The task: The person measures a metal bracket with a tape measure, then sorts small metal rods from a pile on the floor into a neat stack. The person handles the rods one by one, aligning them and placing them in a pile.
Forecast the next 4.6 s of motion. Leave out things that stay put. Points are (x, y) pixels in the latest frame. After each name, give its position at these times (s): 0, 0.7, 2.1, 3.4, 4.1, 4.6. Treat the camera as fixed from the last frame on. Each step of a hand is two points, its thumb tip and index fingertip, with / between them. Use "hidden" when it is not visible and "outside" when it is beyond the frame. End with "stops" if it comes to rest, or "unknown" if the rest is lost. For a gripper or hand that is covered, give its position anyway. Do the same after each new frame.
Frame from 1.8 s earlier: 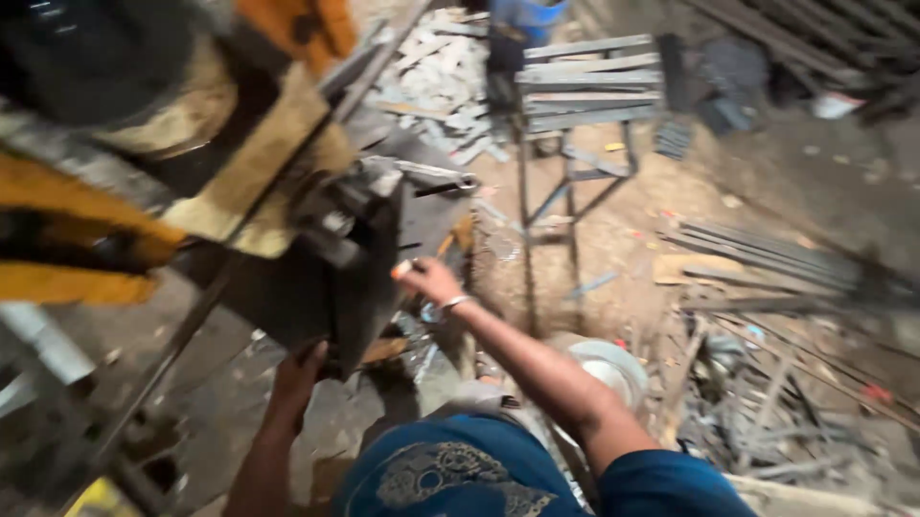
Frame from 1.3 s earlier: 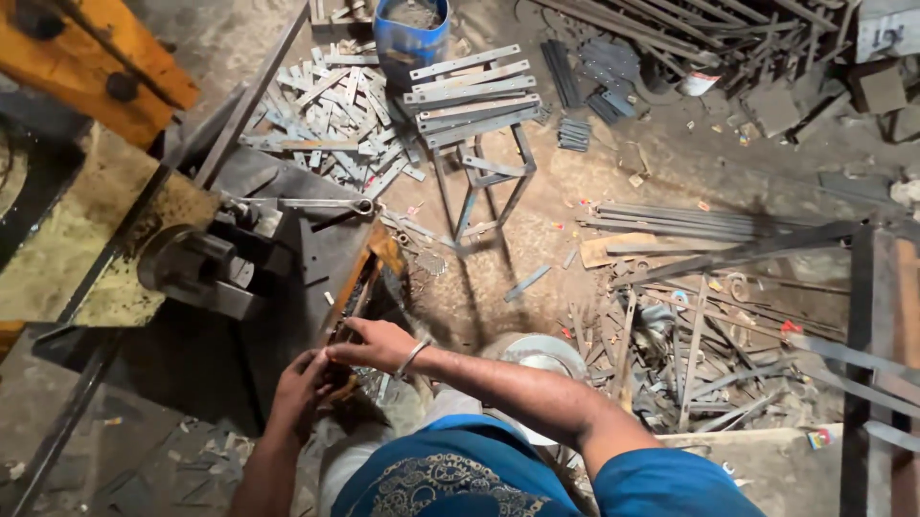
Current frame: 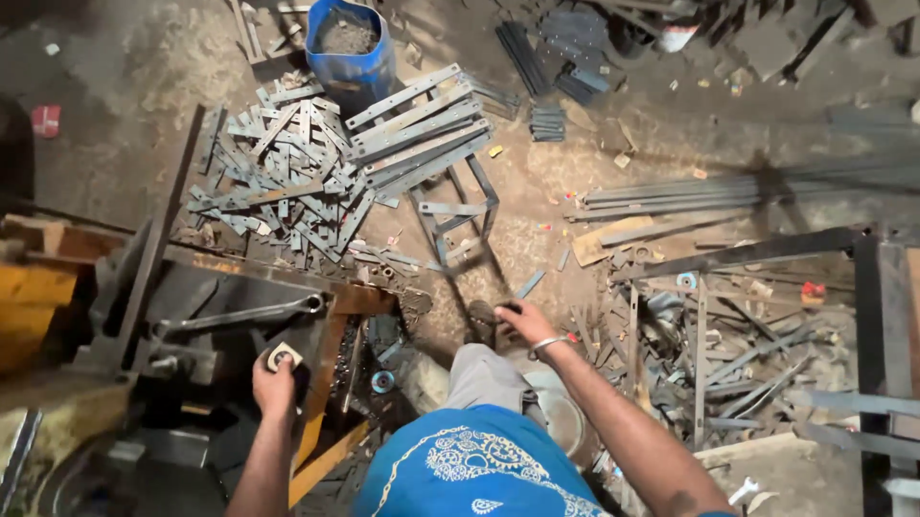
orange and white tape measure: (283, 358) (433, 248) (613, 213) (523, 246) (536, 252) (552, 252)
long flat metal bracket with holes: (424, 145) (424, 145) (425, 132) (442, 266) (381, 325) (405, 313)
left hand: (288, 356)/(269, 350) (417, 238)/(424, 240) (414, 133)/(415, 126) (437, 277)/(439, 255) (387, 326)/(382, 298) (401, 316)/(400, 292)
right hand: (499, 310)/(496, 311) (460, 261)/(471, 219) (612, 212)/(608, 217) (512, 248)/(516, 244) (521, 253)/(523, 249) (538, 250)/(541, 243)

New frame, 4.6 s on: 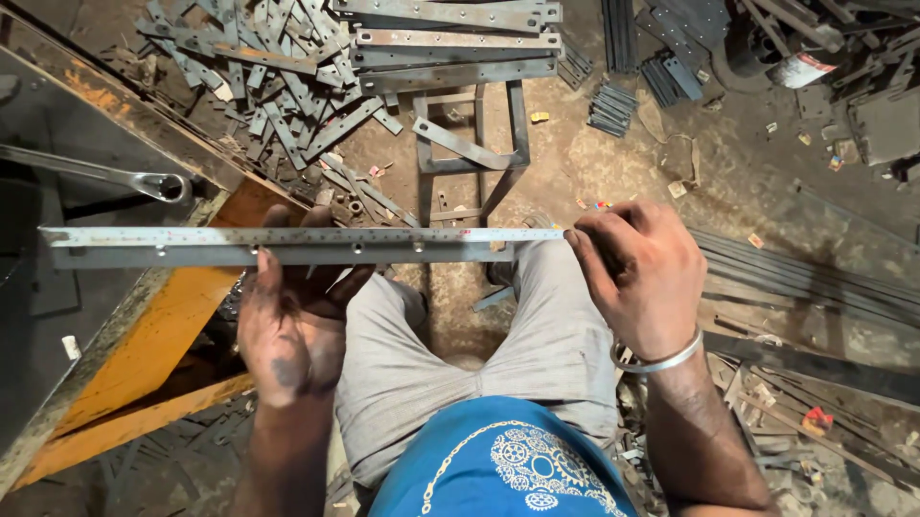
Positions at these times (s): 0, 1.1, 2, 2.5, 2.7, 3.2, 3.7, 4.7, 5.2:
orange and white tape measure: (598, 250) (657, 238) (623, 246) (604, 248) (605, 253) (574, 255) (568, 257) (513, 273) (530, 200)
long flat metal bracket with holes: (285, 254) (413, 205) (419, 201) (411, 197) (415, 193) (386, 195) (390, 198) (411, 199) (496, 165)
left hand: (256, 256)/(281, 209) (408, 220)/(412, 184) (413, 214)/(421, 184) (412, 211)/(419, 181) (413, 207)/(423, 187) (372, 200)/(382, 170) (372, 201)/(383, 171) (398, 197)/(419, 186) (412, 163)/(433, 168)
right hand: (572, 236)/(583, 226) (641, 222)/(645, 228) (609, 238)/(613, 232) (592, 242)/(597, 234) (587, 249)/(595, 239) (562, 247)/(554, 234) (570, 221)/(554, 210) (507, 239)/(497, 230) (543, 168)/(533, 173)

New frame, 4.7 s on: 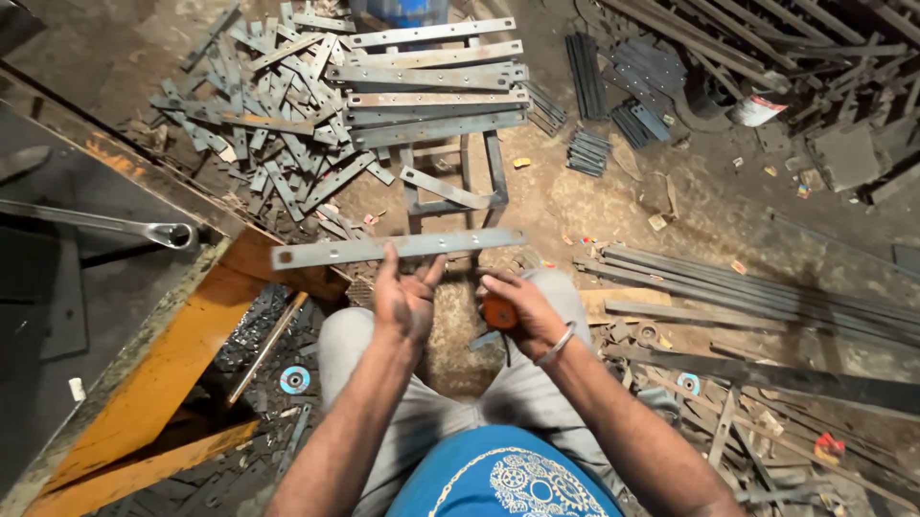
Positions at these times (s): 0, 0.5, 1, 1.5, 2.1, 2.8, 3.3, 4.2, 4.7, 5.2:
orange and white tape measure: (497, 310) (515, 235) (467, 129) (510, 133) (458, 42) (369, 196) (342, 179) (398, 78) (448, 67) outside
long flat metal bracket with holes: (400, 247) (479, 210) (438, 123) (435, 98) stops
left hand: (387, 245)/(406, 235) (400, 214)/(420, 218) (367, 136)/(381, 144) (417, 154)/(424, 170) (426, 54)/(449, 80) (334, 208)/(357, 212) (330, 187)/(350, 201) (386, 110)/(409, 127) (425, 107)/(441, 123) (469, 28)/(472, 54)
right hand: (490, 278)/(481, 271) (521, 213)/(512, 218) (472, 129)/(464, 134) (507, 139)/(497, 147) outside/(492, 19) (443, 201)/(438, 181) (452, 204)/(450, 200) (410, 105)/(403, 114) (490, 81)/(478, 97) outside/(477, 19)

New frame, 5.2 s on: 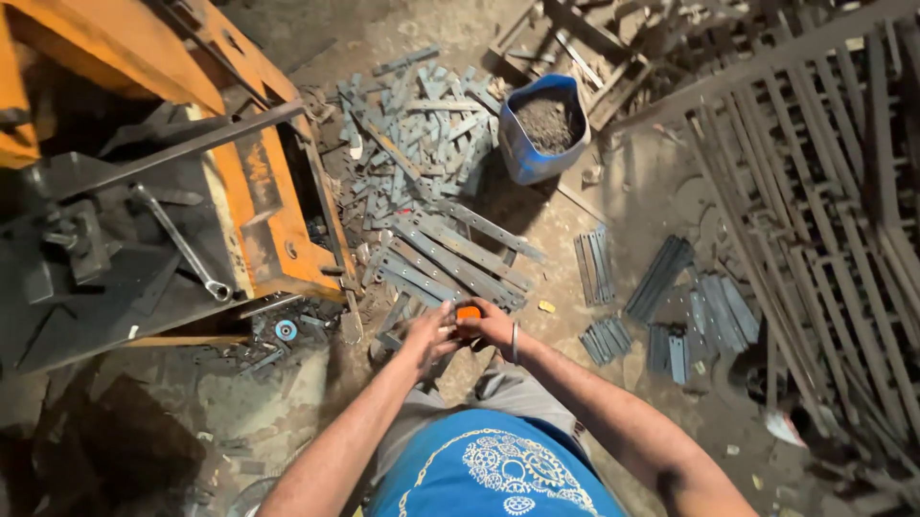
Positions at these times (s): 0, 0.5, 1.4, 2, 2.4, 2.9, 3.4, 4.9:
orange and white tape measure: (469, 314) (501, 318) (438, 293) (441, 281) (433, 244) (417, 171) (383, 22) hidden
left hand: (447, 305)/(454, 307) (399, 333)/(411, 334) (456, 289)/(430, 296) (451, 275)/(424, 286) (434, 233)/(404, 234) (459, 144)/(440, 151) (459, 244)/(444, 266) outside
right hand: (458, 320)/(456, 304) (492, 316)/(493, 301) (570, 342)/(562, 331) (751, 293)/(735, 287) (682, 169)/(672, 141) outside outside outside

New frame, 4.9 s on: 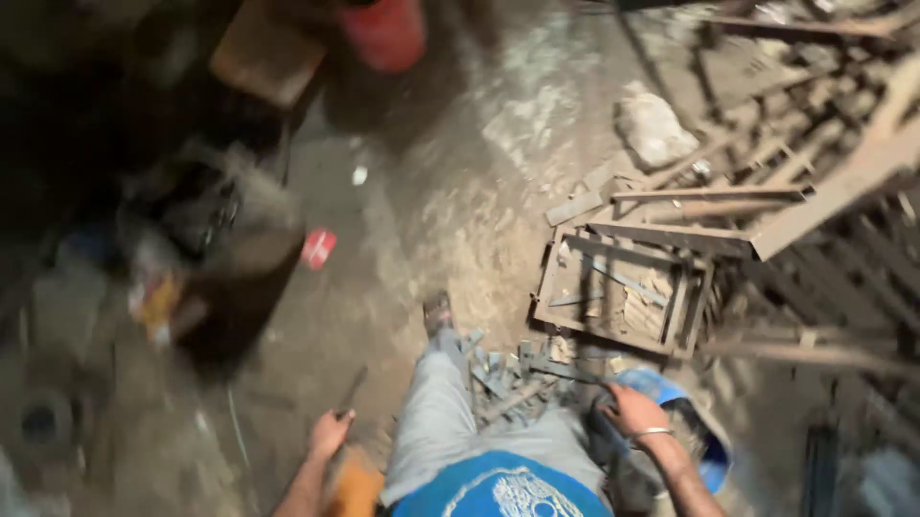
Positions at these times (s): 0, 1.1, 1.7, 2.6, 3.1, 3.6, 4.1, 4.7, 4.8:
short flat metal strip: (561, 369) (561, 369) (443, 362) (513, 335) (508, 327) (504, 320) (500, 323) (511, 302) (509, 305)
short flat metal strip: hidden hidden hidden hidden (476, 383) (486, 360) (496, 325) (500, 306) (497, 309)
short flat metal strip: hidden hidden (497, 395) (497, 395) (497, 395) (497, 395) (497, 395) (486, 349) (475, 332)
left hand: (355, 406)/(339, 406) (533, 301)/(534, 292) (488, 378)/(490, 375) (499, 342)/(503, 342) (506, 341)/(505, 340) (497, 326)/(507, 330) (494, 337)/(495, 334) (506, 318)/(508, 314) (499, 320)/(504, 318)
right hand: (596, 403)/(603, 382) (370, 409)/(368, 416) (444, 348)/(447, 351) (482, 372)/(483, 390) (459, 359)/(458, 361) (450, 341)/(456, 357) (475, 346)/(485, 355) (463, 326)/(476, 331) (467, 318)/(482, 334)

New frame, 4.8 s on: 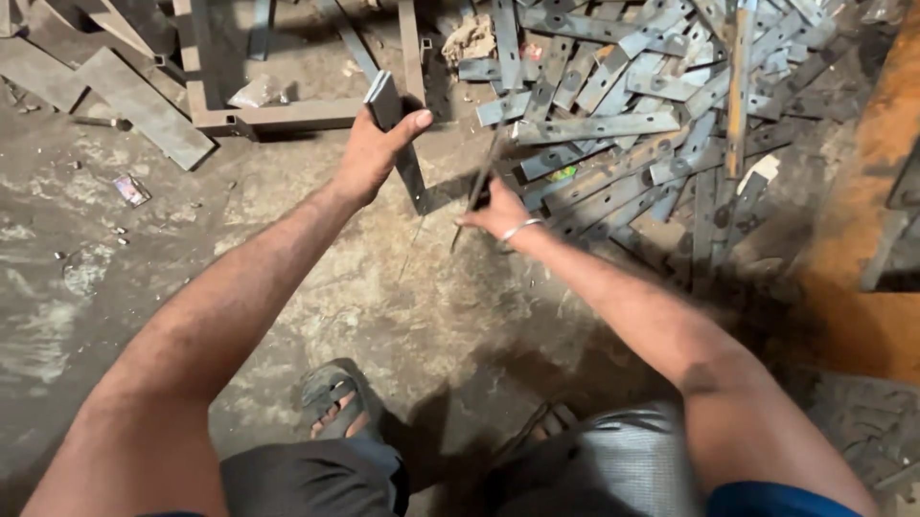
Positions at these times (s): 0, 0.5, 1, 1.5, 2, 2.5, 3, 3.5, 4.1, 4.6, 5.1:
short flat metal strip: (394, 141) (402, 154) (400, 148) (399, 133) (372, 134) (352, 140) (382, 132) (376, 137) (401, 134) (404, 134) (380, 113)
short flat metal strip: (400, 141) (407, 155) (402, 148) (402, 131) (377, 132) (357, 134) (384, 132) (380, 135) (403, 132) (406, 129) (386, 108)
short flat metal strip: (479, 187) (412, 161) (410, 152) (410, 135) (384, 135) (364, 137) (391, 134) (388, 137) (411, 135) (415, 132) (393, 111)
short flat metal strip: (597, 128) (597, 128) (571, 130) (460, 133) (391, 135) (371, 135) (393, 134) (392, 134) (412, 131) (414, 127) (398, 107)
short flat metal strip: (607, 175) (607, 175) (607, 175) (607, 175) (607, 175) (605, 136) (416, 95) (375, 107) (363, 90) (372, 75) (394, 85)
short flat metal strip: hidden hidden hidden hidden hidden hidden (602, 164) (602, 164) (561, 167) (433, 143) (407, 105)
left hand: (423, 119)/(416, 115) (444, 160)/(437, 159) (436, 146)/(425, 156) (444, 170)/(423, 129) (424, 137)/(409, 144) (405, 130)/(389, 132) (431, 153)/(404, 123) (429, 148)/(404, 128) (444, 159)/(422, 133) (461, 170)/(424, 94) (417, 110)/(390, 79)
right hand: (458, 217)/(477, 168) (459, 195)/(467, 158) (551, 152)/(549, 143) (442, 174)/(452, 131) (581, 184)/(574, 168) (584, 186)/(578, 177) (483, 150)/(488, 99) (534, 228)/(539, 207) (545, 188)/(552, 182) (435, 176)/(443, 122) (574, 237)/(564, 199)

